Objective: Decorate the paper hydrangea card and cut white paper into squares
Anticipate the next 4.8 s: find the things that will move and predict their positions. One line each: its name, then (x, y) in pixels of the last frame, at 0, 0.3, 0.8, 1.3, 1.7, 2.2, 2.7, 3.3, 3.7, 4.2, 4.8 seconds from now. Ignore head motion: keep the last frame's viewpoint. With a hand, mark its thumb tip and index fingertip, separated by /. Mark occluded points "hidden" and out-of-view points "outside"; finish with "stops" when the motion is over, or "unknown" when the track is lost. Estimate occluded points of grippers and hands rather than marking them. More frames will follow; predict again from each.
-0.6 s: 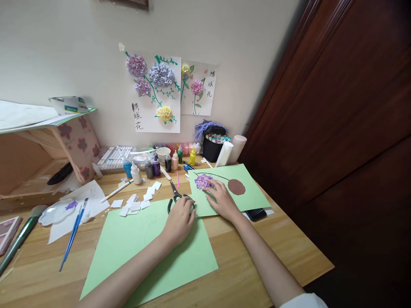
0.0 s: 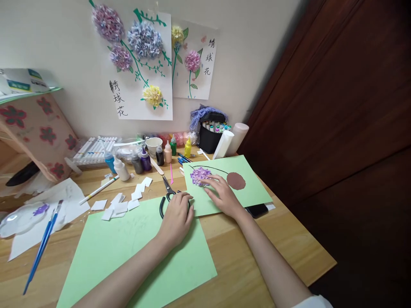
left hand: (192, 206)/(195, 201) (192, 206)/(195, 201) (197, 212)/(201, 207) (207, 232)/(214, 216) (200, 215)/(205, 211) (193, 205)/(197, 216) (115, 219)/(118, 213) (113, 221)/(119, 220) (110, 215)/(116, 211) (113, 218)/(116, 219) (113, 221)/(114, 223)
right hand: (206, 189)/(200, 181) (224, 177)/(212, 174) (226, 179)/(225, 184) (238, 175)/(235, 183) (220, 180)/(211, 178) (202, 194)/(193, 207) (173, 221)/(170, 216) (126, 213)/(125, 214) (129, 207)/(129, 210) (127, 210)/(128, 214) (121, 215)/(128, 218)

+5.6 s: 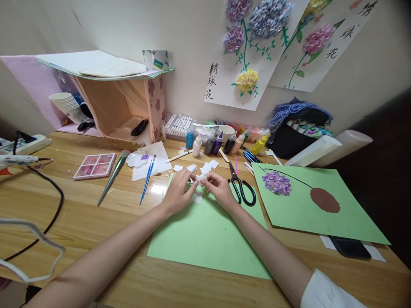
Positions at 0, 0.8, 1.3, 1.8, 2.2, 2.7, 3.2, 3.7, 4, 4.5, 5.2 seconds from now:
left hand: (199, 181)/(197, 184) (199, 180)/(197, 182) (200, 181)/(197, 181) (198, 181)/(195, 182) (197, 183)/(195, 183) (198, 184)/(196, 184) (197, 185)/(196, 184) (197, 185)/(196, 185) (198, 185)/(196, 185) (200, 188)/(199, 189) (198, 201)/(198, 192)
right hand: (201, 180)/(202, 184) (204, 182)/(195, 176) (204, 184)/(195, 176) (202, 184)/(194, 177) (201, 184)/(194, 180) (201, 184)/(198, 182) (204, 181)/(201, 183) (216, 172)/(214, 174) (221, 170)/(220, 172) (223, 171)/(227, 164) (207, 176)/(207, 177)

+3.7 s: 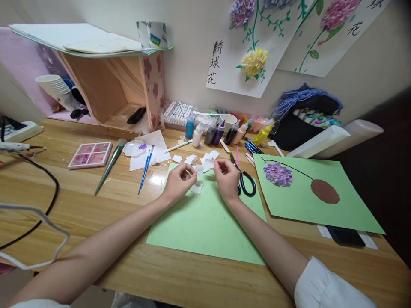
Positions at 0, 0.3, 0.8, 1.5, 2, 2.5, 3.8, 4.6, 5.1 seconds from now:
white paper square: (196, 188) (196, 188) (196, 188) (197, 187) (194, 181) (191, 180) (192, 179) (193, 177) (196, 174)
left hand: (196, 175)/(195, 176) (197, 175)/(195, 175) (199, 178)/(198, 179) (197, 191)/(197, 182) (194, 183)/(192, 178) (195, 185)/(191, 175) (191, 174)/(189, 172) (190, 177)/(192, 176) (192, 167)/(194, 174)
right hand: (216, 162)/(214, 164) (222, 160)/(220, 163) (223, 161)/(227, 154) (206, 166)/(207, 167) (197, 179)/(197, 177) (198, 180)/(197, 179) (197, 178)/(196, 177) (197, 177)/(197, 180) (203, 171)/(201, 172)

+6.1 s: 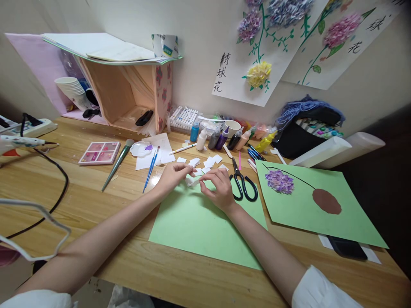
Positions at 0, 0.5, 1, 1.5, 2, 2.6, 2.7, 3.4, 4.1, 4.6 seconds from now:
white paper square: (193, 181) (199, 177) (201, 172) (198, 173) (200, 172) (200, 172) (200, 171) (198, 173) (198, 177) (198, 179)
left hand: (195, 168)/(195, 174) (202, 177)/(198, 178) (201, 175)/(196, 172) (201, 172)/(198, 178) (202, 175)/(200, 178) (203, 175)/(201, 175) (203, 174)/(200, 176) (201, 174)/(197, 176) (198, 179)/(197, 180) (198, 179)/(197, 181)
right hand: (202, 180)/(201, 181) (204, 177)/(204, 176) (208, 174)/(208, 175) (203, 178)/(201, 176) (204, 176)/(204, 177) (206, 176)/(201, 174) (205, 177)/(200, 174) (204, 178)/(198, 175) (199, 178)/(198, 177) (199, 178)/(198, 179)

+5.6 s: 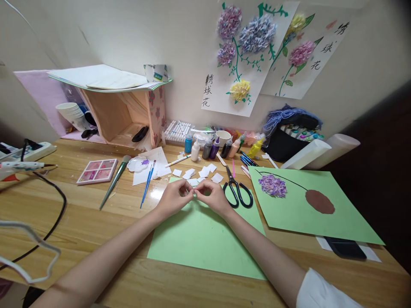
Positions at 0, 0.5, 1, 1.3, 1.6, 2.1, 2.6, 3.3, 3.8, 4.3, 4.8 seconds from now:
white paper square: (194, 192) (194, 193) (193, 190) (193, 186) (192, 185) (192, 183) (190, 182) (189, 183) (192, 186) stops
left hand: (194, 192)/(192, 194) (194, 194)/(192, 196) (193, 191)/(192, 192) (193, 188)/(192, 187) (192, 187)/(190, 184) (192, 187)/(188, 183) (193, 186)/(187, 182) (192, 184)/(185, 180) (193, 191)/(188, 182) (194, 189)/(192, 185) (194, 189)/(193, 190)
right hand: (194, 191)/(195, 193) (194, 193)/(196, 196) (193, 190)/(192, 191) (195, 188)/(191, 187) (196, 189)/(191, 186) (195, 189)/(190, 184) (196, 190)/(189, 183) (195, 190)/(187, 182) (194, 189)/(194, 189) stops

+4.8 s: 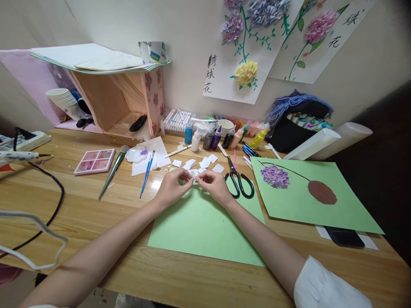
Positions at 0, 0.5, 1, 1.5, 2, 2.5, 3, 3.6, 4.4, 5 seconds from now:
white paper square: (195, 177) (195, 178) (195, 177) (193, 179) (195, 175) (194, 179) (195, 178) (186, 183) (189, 180) (192, 179)
left hand: (194, 180)/(193, 181) (194, 181)/(193, 181) (194, 180)/(192, 181) (194, 181)/(192, 183) (193, 181)/(192, 182) (193, 183)/(193, 182) (195, 180)/(193, 179) (188, 174)/(186, 177) (189, 184)/(188, 184) (192, 175)/(192, 179)
right hand: (195, 180)/(196, 181) (195, 181)/(195, 183) (195, 179)/(196, 182) (196, 181)/(195, 184) (197, 178)/(198, 180) (196, 179)/(197, 181) (197, 180)/(199, 182) (207, 173)/(208, 176) (198, 180)/(195, 176) (197, 181)/(197, 180)

